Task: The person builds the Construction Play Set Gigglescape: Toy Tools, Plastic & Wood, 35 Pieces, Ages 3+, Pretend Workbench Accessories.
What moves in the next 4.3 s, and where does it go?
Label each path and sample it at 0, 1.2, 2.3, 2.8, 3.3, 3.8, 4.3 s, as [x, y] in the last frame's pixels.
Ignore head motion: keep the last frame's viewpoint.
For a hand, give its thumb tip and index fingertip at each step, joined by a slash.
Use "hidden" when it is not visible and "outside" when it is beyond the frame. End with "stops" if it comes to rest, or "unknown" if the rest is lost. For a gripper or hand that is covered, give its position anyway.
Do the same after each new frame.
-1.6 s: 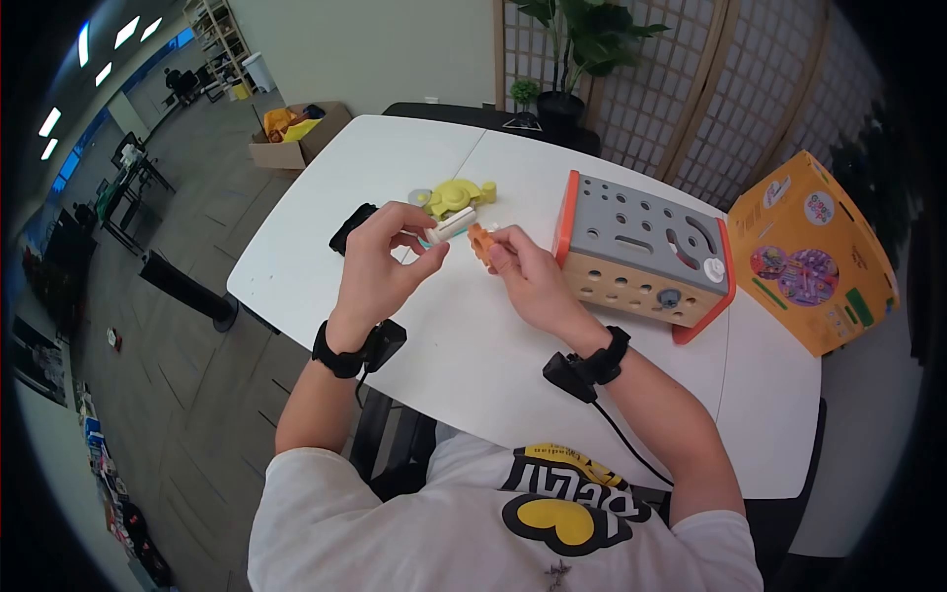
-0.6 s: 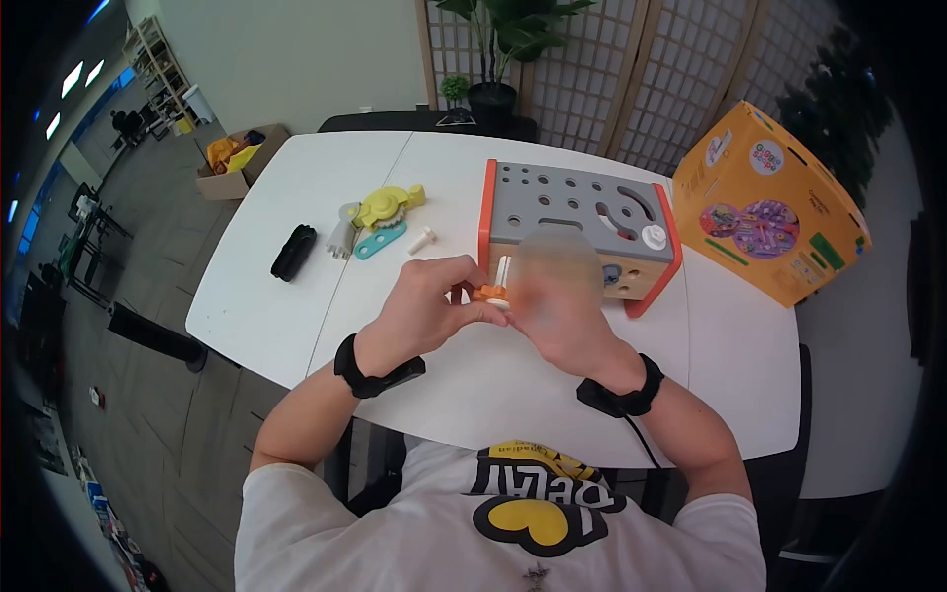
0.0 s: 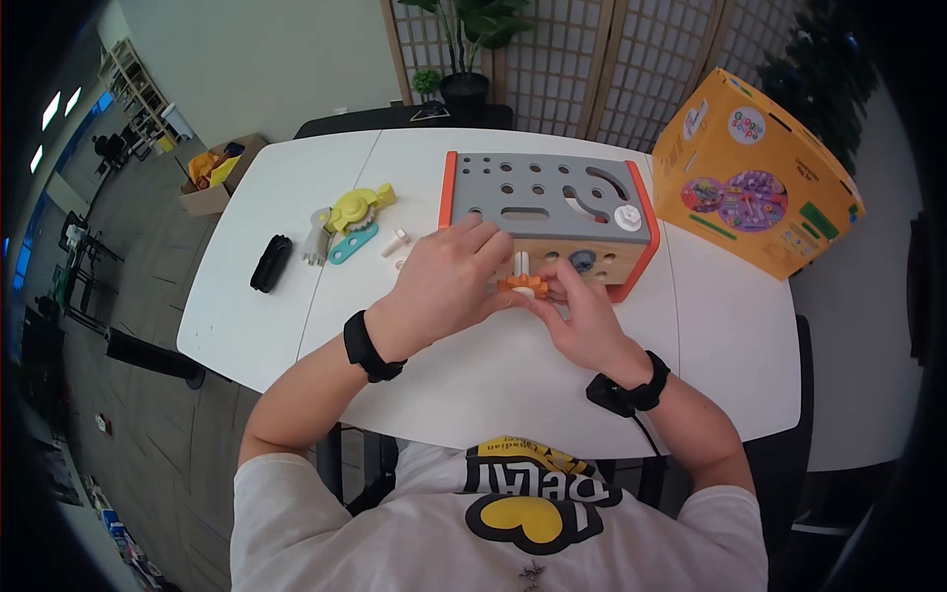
orange gear: [522, 284] [538, 264] [522, 268] stops
yellow toy circular saw: [352, 213] [352, 213] [354, 197] [387, 126] [469, 148] [474, 153] [466, 150]
left hand: [514, 303]/[500, 258] [520, 275]/[539, 216] [321, 214]/[324, 195] [399, 128]/[394, 94] [465, 153]/[455, 120] [464, 162]/[457, 127] [408, 230]/[401, 210]
right hand: [531, 301]/[533, 279] [540, 296]/[544, 257] [607, 253]/[605, 201] stops

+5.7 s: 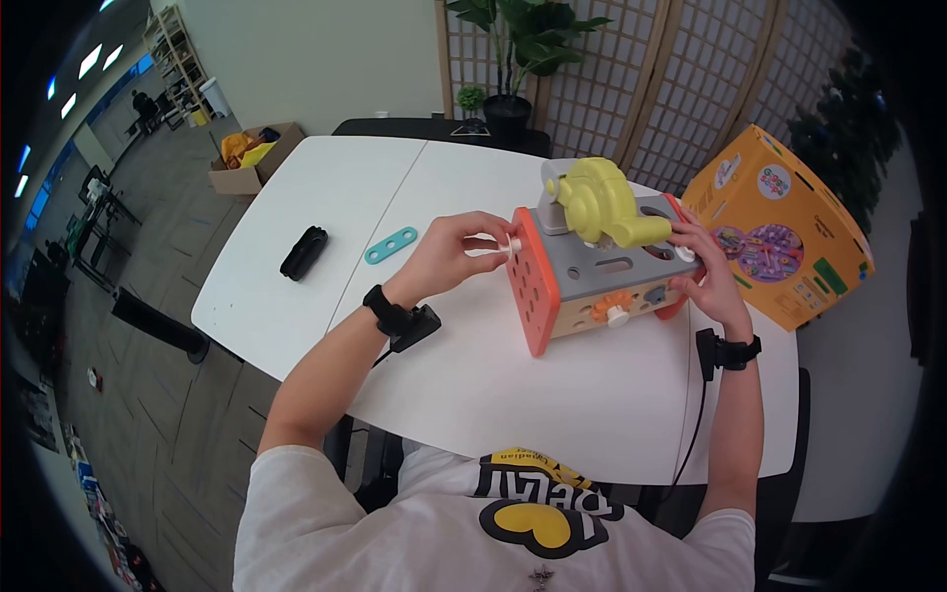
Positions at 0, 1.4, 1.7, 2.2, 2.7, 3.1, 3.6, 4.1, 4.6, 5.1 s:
small white bolt: [512, 246] hidden hidden [493, 282] hidden hidden hidden [493, 281] stops
white nut: hidden hidden hidden hidden [487, 222] [566, 273] [555, 300] [529, 280] stops
left hand: [504, 256]/[505, 244] [504, 247]/[505, 227] [501, 247]/[502, 233] [453, 266]/[453, 243] [486, 240]/[496, 210] [556, 296]/[576, 256] [484, 224]/[483, 207] [486, 284]/[483, 274] stops
right hand: [667, 287]/[666, 241] [683, 281]/[672, 265] [680, 281]/[667, 270] [685, 292]/[699, 247] [624, 306]/[617, 276] [580, 280]/[566, 256] [564, 308]/[561, 291] [534, 293]/[533, 280] stops

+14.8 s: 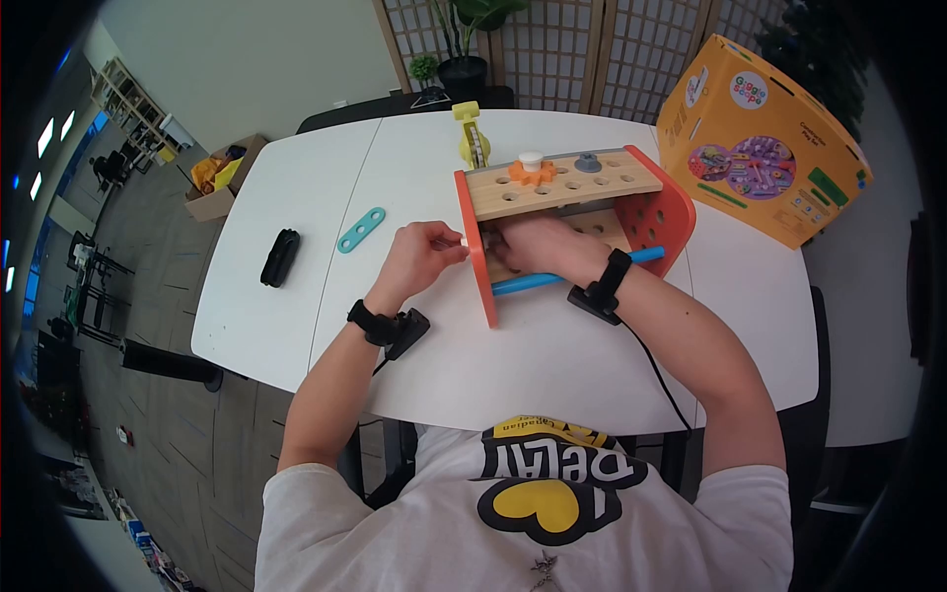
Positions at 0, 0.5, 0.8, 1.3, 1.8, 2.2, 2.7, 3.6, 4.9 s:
toy workbench with grey top and red sides: [568, 226] [568, 226] [568, 226] [568, 226] [568, 226] [568, 226] [571, 225] [561, 190] [543, 188]
teal three-hole strip: [361, 229] [361, 229] [361, 229] [361, 229] [361, 229] [361, 229] [361, 229] [361, 229] [400, 166]
left hand: [462, 250]/[456, 244] [462, 250]/[456, 245] [461, 250]/[457, 246] [462, 250]/[456, 245] [461, 250]/[456, 244] [456, 240]/[453, 241] [452, 174]/[457, 207] [474, 239]/[456, 152] [394, 190]/[398, 162]
right hand: [500, 248]/[495, 238] [500, 251]/[492, 238] [495, 255]/[488, 242] [496, 253]/[488, 235] [493, 246]/[488, 235] [510, 250]/[498, 235] [665, 140]/[657, 161] [652, 222]/[662, 132] [636, 229]/[634, 151]

